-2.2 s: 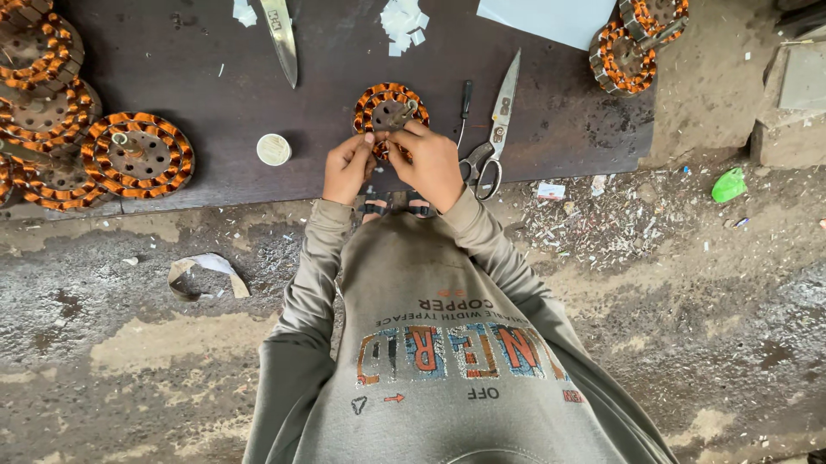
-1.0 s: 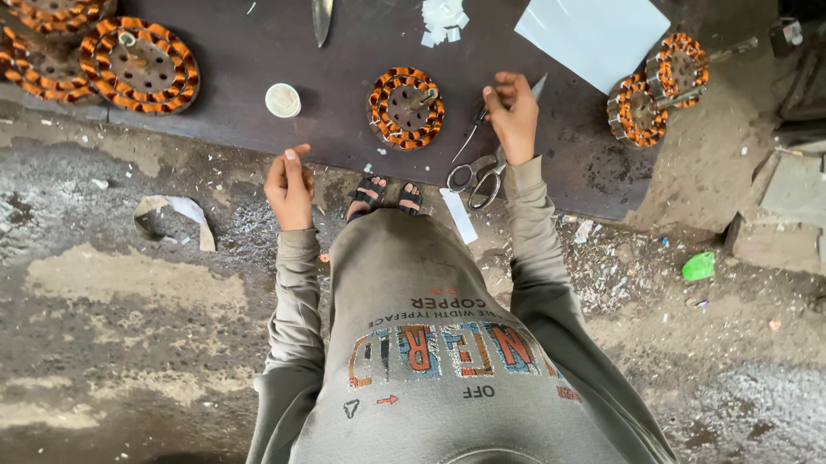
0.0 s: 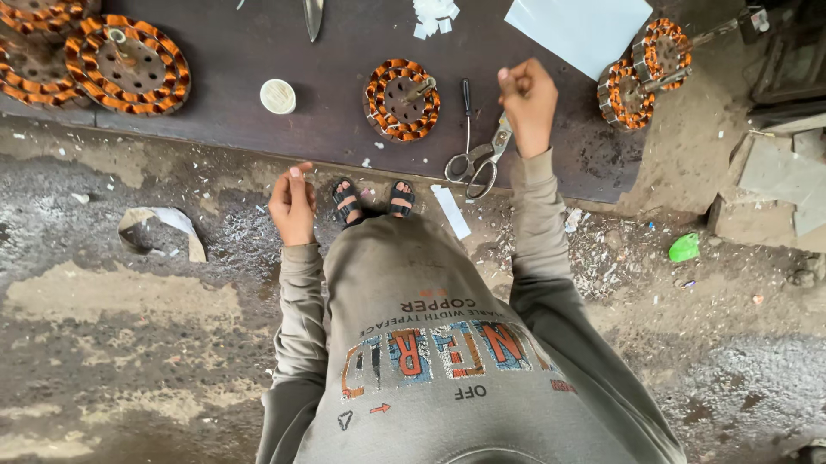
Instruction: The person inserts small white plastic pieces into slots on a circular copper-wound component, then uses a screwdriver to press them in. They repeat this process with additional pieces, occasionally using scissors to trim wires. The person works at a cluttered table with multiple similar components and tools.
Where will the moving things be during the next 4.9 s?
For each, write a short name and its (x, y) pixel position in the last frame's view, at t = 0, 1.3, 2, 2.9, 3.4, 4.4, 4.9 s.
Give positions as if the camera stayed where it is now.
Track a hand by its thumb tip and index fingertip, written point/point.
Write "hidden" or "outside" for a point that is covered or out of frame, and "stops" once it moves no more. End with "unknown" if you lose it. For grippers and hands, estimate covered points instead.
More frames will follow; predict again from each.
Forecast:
copper-wound stator with shaft: (401, 101) (458, 99) (455, 86) (453, 85) (446, 87) stops
left hand: (294, 173)/(309, 168) (438, 110)/(428, 107) (422, 103)/(413, 112) (390, 112)/(390, 108) (388, 116)/(388, 111) (429, 107)/(426, 93) (408, 123)/(397, 102)
right hand: (503, 73)/(509, 86) (464, 134)/(471, 109) (458, 124)/(454, 132) (449, 116)/(448, 95) (442, 94)/(444, 99) (476, 111)/(466, 115) (470, 107)/(473, 103)

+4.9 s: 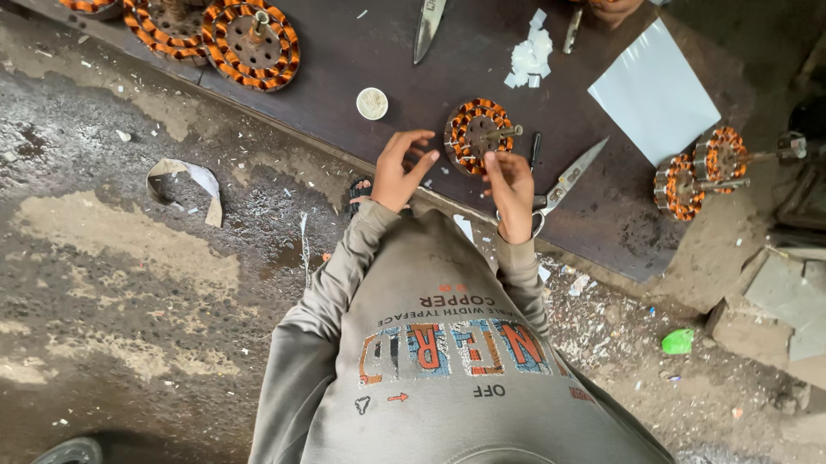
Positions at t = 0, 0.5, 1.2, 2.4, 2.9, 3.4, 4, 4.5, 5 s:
copper-wound stator with shaft: (479, 137) (462, 146) (420, 144) outside outside outside hidden hidden hidden
copper-wound stator with shaft: (679, 187) (679, 187) (679, 187) (679, 187) (679, 187) (679, 187) (679, 187) (778, 210) (748, 214)
left hand: (435, 157)/(430, 136) (368, 190)/(361, 177) (299, 189)/(294, 180) (172, 193)/(180, 192) (193, 156)/(199, 154) (293, 194)/(296, 189) (403, 202)/(402, 218) (413, 202)/(411, 208) (442, 202)/(440, 204)
right hand: (492, 159)/(494, 157) (492, 124)/(497, 123) (469, 118)/(478, 135) outside outside (539, 65)/(532, 59) (739, 211)/(736, 210) (731, 218)/(719, 211) (702, 231)/(700, 224)

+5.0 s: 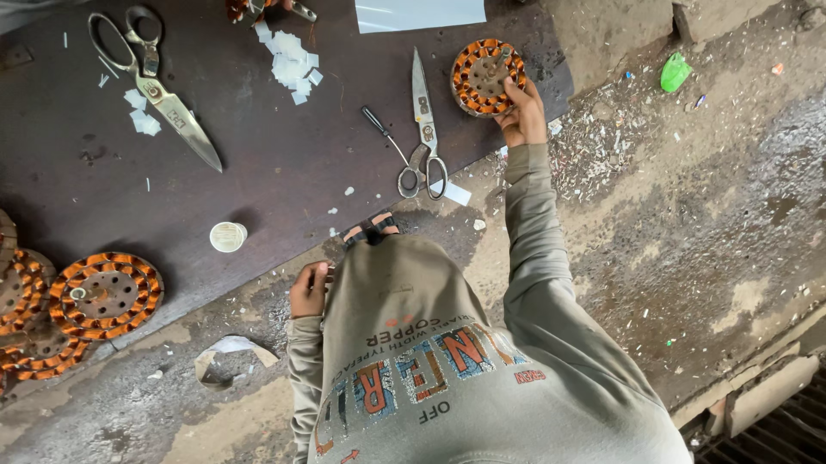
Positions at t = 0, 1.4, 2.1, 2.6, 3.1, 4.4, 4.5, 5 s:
copper-wound stator with shaft: (488, 79) (295, 214) (296, 226) (292, 224) (318, 293) (288, 217) (286, 218) (282, 233)
copper-wound stator with shaft: hidden outside (451, 63) (457, 48) stops
left hand: (325, 264)/(329, 262) (303, 215)/(300, 211) (297, 223)/(266, 228) (305, 208)/(275, 211) (353, 265)/(346, 256) (328, 195)/(317, 186) (327, 198)/(306, 185) (324, 206)/(283, 195)
right hand: (511, 77)/(510, 64) outside (471, 23)/(471, 37) (509, 63)/(525, 33) (388, 223)/(368, 206) (325, 173)/(337, 164) (325, 168)/(333, 160) (331, 175)/(316, 128)

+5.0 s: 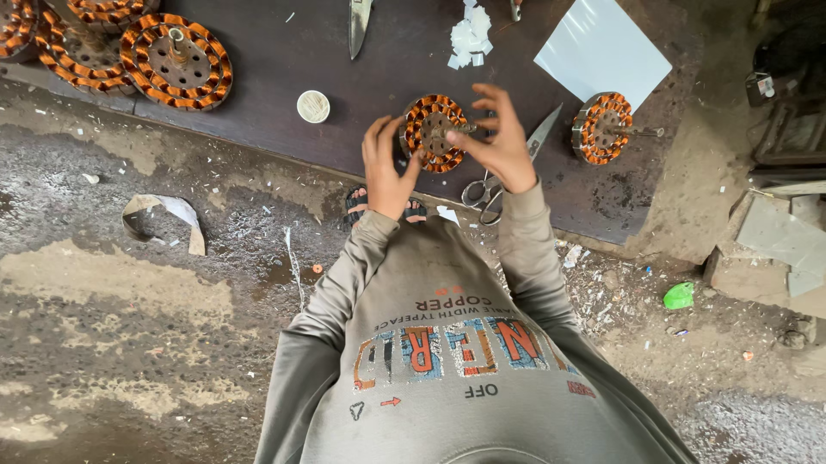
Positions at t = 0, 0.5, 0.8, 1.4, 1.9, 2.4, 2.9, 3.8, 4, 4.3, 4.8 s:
copper-wound stator with shaft: (435, 133) (441, 137) (452, 126) stops
left hand: (418, 157)/(400, 123) (430, 145)/(426, 137) (468, 136)/(467, 131) (538, 128)/(547, 109) (439, 132)/(444, 125) (448, 113)/(453, 108) (469, 100)/(472, 99) (470, 82)/(472, 82) stops
right hand: (456, 137)/(476, 97) (515, 117)/(520, 108) (620, 189)/(664, 165) (475, 121)/(466, 118) (554, 59)/(527, 78) (583, 47)/(550, 62) (577, 37)/(544, 55) (496, 82)/(501, 78) (491, 87)/(493, 80) (490, 94)/(496, 89) (570, 94)/(591, 73)

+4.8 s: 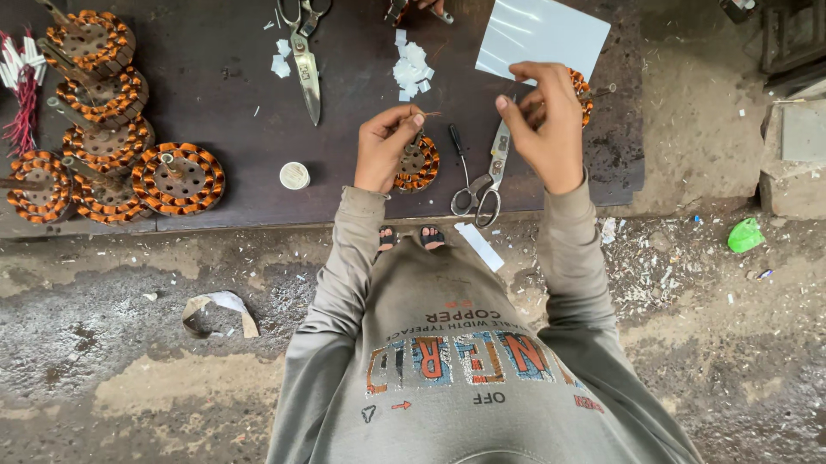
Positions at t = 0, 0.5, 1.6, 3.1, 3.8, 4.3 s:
large metal scissors: (497, 169) (499, 170) (489, 188) (486, 188) (516, 193) (491, 169)
left hand: (420, 119)/(424, 114) (411, 115)/(417, 103) (432, 117)/(425, 88) (423, 125)/(428, 117) (422, 124)/(423, 117) (431, 128)/(432, 121)
right hand: (504, 100)/(514, 77) (465, 210)/(488, 201) (485, 233)/(507, 232) (485, 228)/(517, 235) (505, 218)/(528, 239) (453, 157)/(452, 137)

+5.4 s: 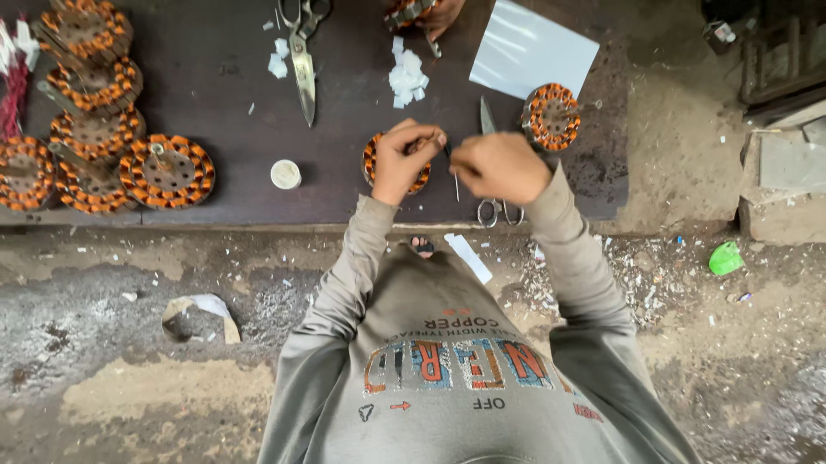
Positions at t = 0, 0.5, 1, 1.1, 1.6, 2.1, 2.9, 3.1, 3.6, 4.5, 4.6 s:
large metal scissors: (494, 174) (499, 167) (503, 196) (500, 204) (481, 197) (483, 204) (471, 210) (474, 198) (482, 196) (487, 175) (487, 175)
left hand: (441, 139)/(440, 134) (419, 122)/(430, 116) (426, 128)/(425, 121) (427, 129)/(426, 122) (435, 136)/(434, 128) (437, 142)/(436, 137) (436, 146)/(437, 142) (435, 150)/(434, 150) (443, 148)/(442, 144) (289, 203)/(284, 197) (289, 193)/(286, 187)
right hand: (455, 168)/(460, 166) (489, 179)/(503, 174) (485, 231)/(509, 223) (484, 234)/(495, 245) (469, 239)/(499, 234) (471, 245)/(505, 247) (455, 254)/(483, 250) (452, 242)/(487, 235) (470, 226)/(485, 244) (436, 210)/(447, 209) (427, 211)/(436, 211)

